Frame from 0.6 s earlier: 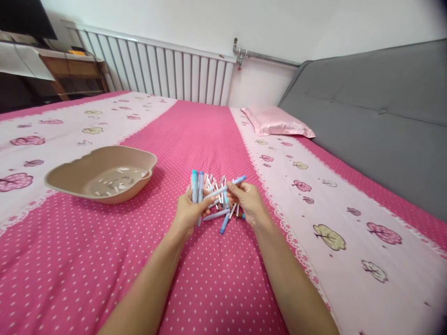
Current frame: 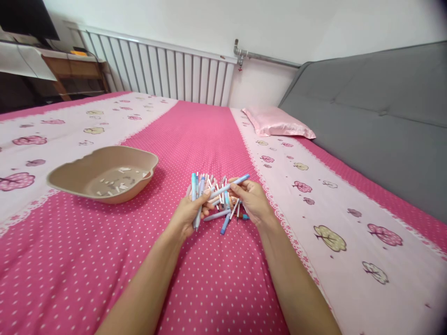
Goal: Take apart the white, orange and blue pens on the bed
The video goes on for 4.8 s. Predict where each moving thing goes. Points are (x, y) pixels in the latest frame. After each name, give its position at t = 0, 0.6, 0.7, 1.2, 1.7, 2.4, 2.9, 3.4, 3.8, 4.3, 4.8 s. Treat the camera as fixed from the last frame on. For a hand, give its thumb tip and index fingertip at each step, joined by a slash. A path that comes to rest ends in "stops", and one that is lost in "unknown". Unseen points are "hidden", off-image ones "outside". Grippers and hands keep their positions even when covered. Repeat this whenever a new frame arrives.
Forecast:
blue-capped pen: (229, 186) (228, 185) (228, 186) (229, 185) (230, 184) (215, 187) (197, 186) (202, 190) hidden hidden hidden
blue-capped pen: hidden hidden hidden hidden hidden hidden hidden hidden (212, 204) (230, 188) (229, 186)
turquoise-capped blue pen: (194, 188) (191, 187) (191, 185) (190, 186) (191, 187) (188, 186) (175, 184) (192, 184) (209, 193) (200, 188) (195, 188)
blue pen cap with white refill: hidden hidden hidden hidden hidden (254, 177) (263, 179) (245, 184) hidden hidden hidden
left hand: (214, 193)/(213, 198) (209, 186)/(208, 200) (214, 191)/(208, 194) (210, 187)/(209, 196) (207, 186)/(208, 200) (206, 186)/(207, 199) (197, 189)/(193, 188) (206, 193)/(203, 192) (228, 210)/(222, 208) (221, 200)/(215, 201) (210, 187)/(211, 203)
right hand: (229, 184)/(230, 182) (232, 183)/(232, 180) (232, 182)/(232, 180) (233, 182)/(232, 180) (234, 181)/(235, 178) (247, 174)/(248, 176) (255, 174)/(255, 177) (239, 182)/(241, 192) (216, 193)/(215, 202) (231, 180)/(233, 186) (231, 182)/(231, 181)

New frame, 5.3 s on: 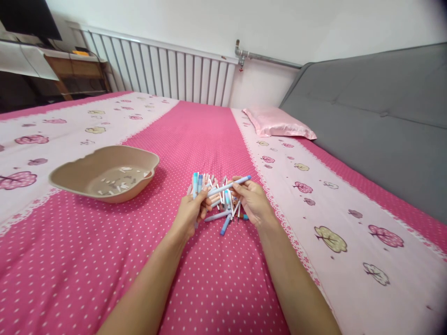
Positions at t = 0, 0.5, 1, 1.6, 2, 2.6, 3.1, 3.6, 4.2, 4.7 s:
blue-capped pen: (229, 186) (230, 184) (216, 188) (200, 190) hidden hidden hidden hidden hidden hidden
blue-capped pen: hidden hidden hidden hidden (213, 191) (233, 184) (233, 185) (229, 185) (229, 184) (214, 185)
turquoise-capped blue pen: (196, 187) (191, 185) (191, 186) (187, 186) (208, 191) (202, 184) (205, 184) (199, 183) (199, 182) (194, 181)
left hand: (208, 186)/(211, 203) (206, 185)/(208, 200) (208, 187)/(209, 200) (199, 193)/(195, 190) (226, 207)/(226, 207) (219, 194)/(218, 192) (216, 191)/(217, 203) (219, 195)/(214, 192) (217, 194)/(214, 192) (201, 185)/(204, 199)
right hand: (233, 183)/(234, 179) (237, 180)/(240, 177) (233, 180)/(232, 180) (240, 182)/(240, 186) (230, 186)/(229, 182) (235, 177)/(236, 184) (232, 181)/(233, 184) (232, 180)/(233, 184) (233, 179)/(234, 182) (248, 173)/(247, 175)

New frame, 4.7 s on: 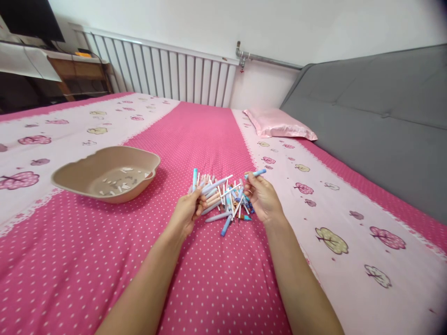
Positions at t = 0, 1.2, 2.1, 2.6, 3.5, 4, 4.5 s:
blue-capped pen: (214, 185) (202, 184) hidden hidden hidden hidden hidden
turquoise-capped blue pen: (195, 181) (188, 181) (224, 192) (229, 189) (227, 187) (213, 186) (211, 186)
turquoise pen cap with white refill: hidden hidden hidden hidden hidden (254, 177) (265, 178)
left hand: (201, 186)/(205, 199) (199, 185)/(200, 194) (217, 203)/(218, 196) (214, 188)/(217, 209) (205, 185)/(210, 204) (204, 184)/(206, 199) (209, 189)/(207, 198)
right hand: (249, 174)/(248, 176) (254, 175)/(254, 181) (220, 188)/(222, 194) (229, 183)/(230, 187) (230, 184)/(229, 183) (244, 176)/(244, 177) (256, 173)/(256, 176)

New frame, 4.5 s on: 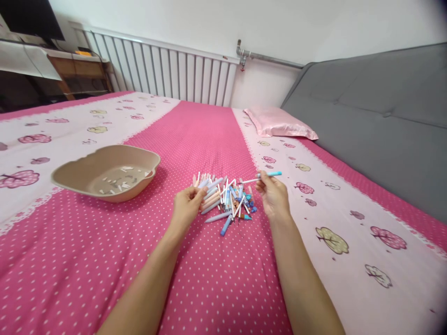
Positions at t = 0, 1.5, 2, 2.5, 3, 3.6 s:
left hand: (209, 188)/(207, 198) (217, 205)/(207, 182) (205, 214)/(190, 193) (187, 308)/(176, 267) outside/(166, 327) outside/(167, 321)
right hand: (257, 172)/(256, 175) (226, 186)/(231, 176) (255, 202)/(261, 190) (258, 260)/(272, 243) (278, 317)/(289, 282) (278, 315)/(288, 282)

